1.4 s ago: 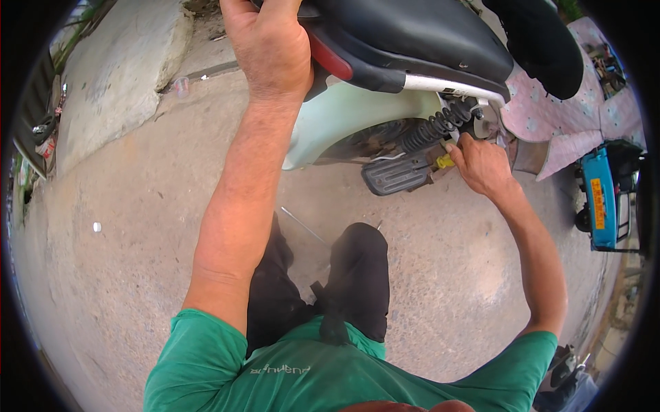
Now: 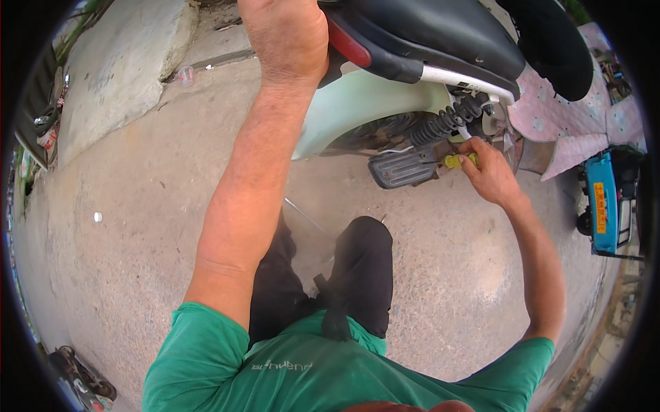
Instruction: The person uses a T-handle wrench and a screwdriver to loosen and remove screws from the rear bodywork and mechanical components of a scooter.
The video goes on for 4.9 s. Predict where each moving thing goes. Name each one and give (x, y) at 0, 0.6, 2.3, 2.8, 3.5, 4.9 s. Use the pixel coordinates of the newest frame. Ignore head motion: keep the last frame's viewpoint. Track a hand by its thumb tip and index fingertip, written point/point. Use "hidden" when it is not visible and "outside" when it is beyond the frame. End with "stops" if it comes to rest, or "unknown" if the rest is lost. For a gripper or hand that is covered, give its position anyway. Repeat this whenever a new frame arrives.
yellow-handled screwdriver: (459, 161) (446, 166) (424, 166) (415, 166) (413, 163) (420, 162)
right hand: (467, 162)/(466, 151) (450, 168)/(458, 159) (429, 173)/(431, 157) (434, 170)/(435, 161) (429, 163)/(428, 162) (433, 159)/(429, 139)

